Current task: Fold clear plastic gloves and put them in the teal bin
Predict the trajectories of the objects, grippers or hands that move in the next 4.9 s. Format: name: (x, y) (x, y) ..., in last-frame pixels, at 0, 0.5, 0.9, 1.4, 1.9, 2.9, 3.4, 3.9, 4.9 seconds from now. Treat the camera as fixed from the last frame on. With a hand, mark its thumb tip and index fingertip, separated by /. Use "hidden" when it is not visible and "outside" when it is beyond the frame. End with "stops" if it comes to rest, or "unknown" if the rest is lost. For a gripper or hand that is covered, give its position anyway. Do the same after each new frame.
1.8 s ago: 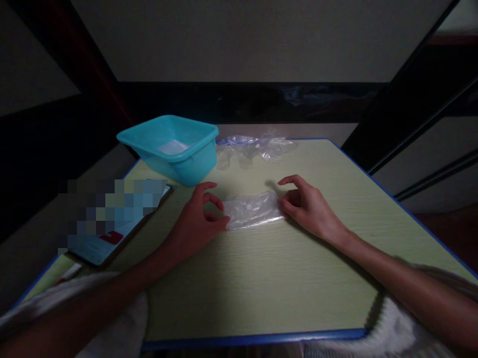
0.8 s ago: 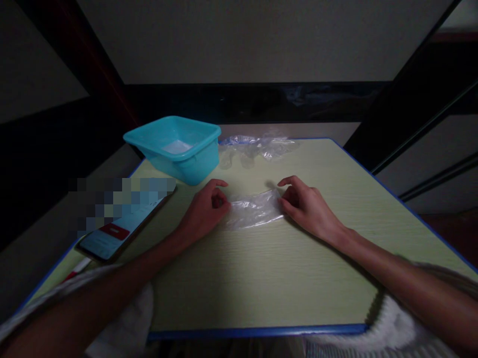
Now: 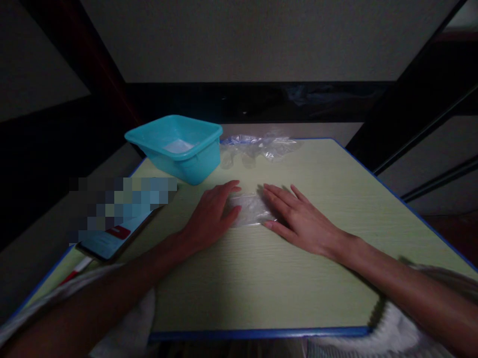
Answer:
left hand: (237, 206)/(240, 186) (237, 207)/(238, 184) (254, 233)/(261, 203) (255, 239)/(253, 205) (247, 234)/(262, 218) (229, 207)/(234, 192) (248, 236)/(261, 215) (243, 222)/(248, 200) (257, 246)/(258, 242)
right hand: (262, 222)/(260, 192) (262, 233)/(261, 194) unknown

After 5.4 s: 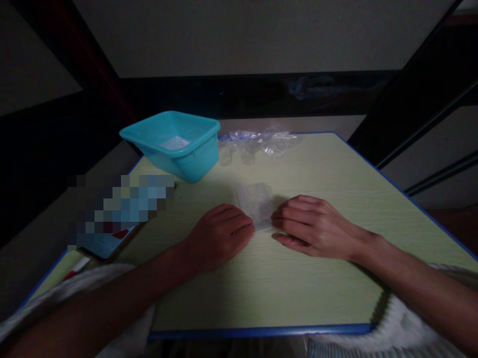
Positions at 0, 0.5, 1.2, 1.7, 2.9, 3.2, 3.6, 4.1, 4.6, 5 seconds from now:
clear plastic glove: (256, 206) (257, 206) (259, 213) (261, 221) (266, 216) (266, 216) (267, 216) (262, 222) stops
left hand: (251, 226)/(251, 235) (252, 227)/(251, 235) (252, 235)/(253, 241) (250, 235)/(253, 234) (244, 224)/(246, 197) (245, 221)/(243, 194) (244, 219)/(244, 194) (257, 244)/(263, 212) (258, 251)/(261, 213) (257, 251)/(260, 212)
right hand: (275, 235)/(276, 232) (279, 227)/(284, 230) (280, 230)/(280, 231) (282, 240)/(280, 238) (269, 210)/(279, 217) (268, 209)/(279, 212) (276, 202)/(280, 200) (258, 264)/(257, 206) (262, 266)/(259, 209) (264, 266)/(258, 209)

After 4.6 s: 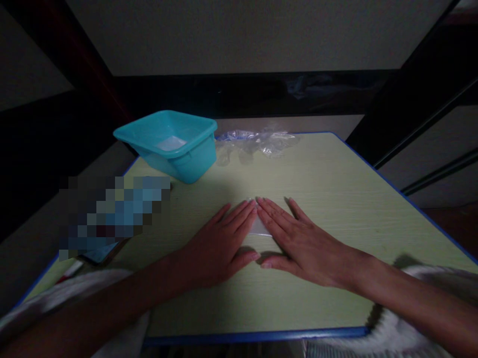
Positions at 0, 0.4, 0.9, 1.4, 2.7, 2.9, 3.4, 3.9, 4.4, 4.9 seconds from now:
clear plastic glove: (258, 225) (259, 225) (261, 223) (259, 209) (267, 220) (263, 217) (259, 211) (258, 215) (257, 208) (267, 151)
left hand: (255, 253)/(258, 214) (254, 252)/(257, 213) (254, 246)/(262, 217) (257, 241)/(257, 237) (248, 215)/(248, 221) (249, 216)/(244, 212) (244, 211)/(234, 192) (244, 217)/(249, 209) (242, 215)/(246, 192) (229, 200)/(232, 179)
right hand: (259, 268)/(256, 210) (260, 268)/(255, 210) (266, 248)/(258, 222) (268, 235)/(263, 234) (272, 205)/(270, 207) (272, 201)/(269, 193) (265, 214)/(265, 195) (264, 215)/(267, 204) (263, 215)/(257, 199) (277, 155)/(277, 142)

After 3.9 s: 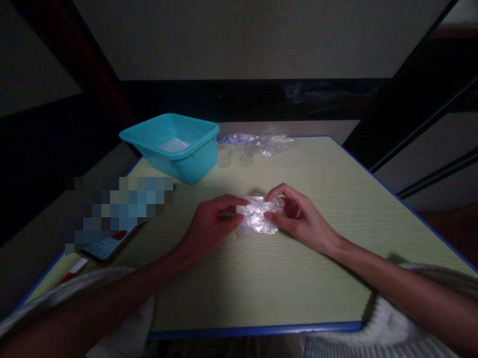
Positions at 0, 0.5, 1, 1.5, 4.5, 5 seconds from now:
clear plastic glove: (258, 215) (257, 208) (268, 153) (223, 93) (189, 162) (188, 161)
left hand: (245, 216)/(250, 209) (243, 215)/(247, 193) (231, 200)/(234, 180) (225, 206)/(236, 195) unknown
right hand: (265, 214)/(268, 204) (263, 214)/(258, 199) (277, 157)/(277, 145) (232, 90)/(223, 75) (197, 159)/(188, 157) (196, 158)/(187, 157)

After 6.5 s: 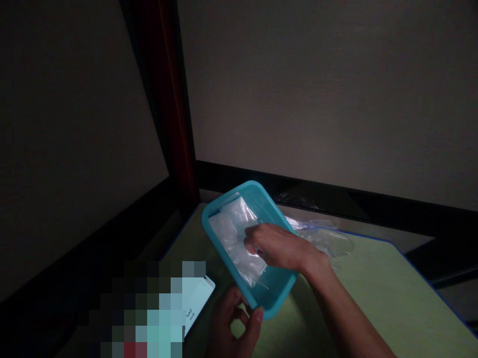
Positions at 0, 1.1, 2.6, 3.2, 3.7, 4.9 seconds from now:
clear plastic glove: (250, 262) (252, 264) (253, 257) (243, 248) stops
teal plastic bin: (250, 247) (257, 249) (254, 247) (240, 240) (230, 236) (220, 237)
left hand: (262, 306)/(254, 310) (261, 311)/(254, 311) (257, 301)/(251, 307) (256, 287)/(245, 297) (250, 277)/(238, 288) (267, 299)/(261, 322)
right hand: (262, 252)/(255, 259) (257, 280)/(247, 279) (261, 254)/(248, 243) (264, 243)/(252, 235) (268, 238)/(258, 231) (276, 227)/(269, 224)

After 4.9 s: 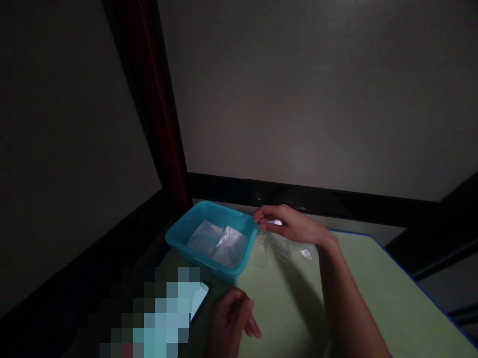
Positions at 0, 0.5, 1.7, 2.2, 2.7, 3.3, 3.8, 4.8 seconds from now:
clear plastic glove: (280, 244) (278, 239) (296, 329) outside outside outside outside (355, 341)
left hand: (254, 291)/(249, 313) (268, 318)/(262, 341) (277, 328)/(249, 281) (281, 346)/(265, 298) outside outside (269, 331)/(261, 297) (269, 322)/(288, 329)
right hand: (260, 225)/(254, 224) (274, 244)/(275, 235) outside outside (319, 357)/(316, 323) (352, 327)/(352, 303) (345, 310)/(348, 294) unknown

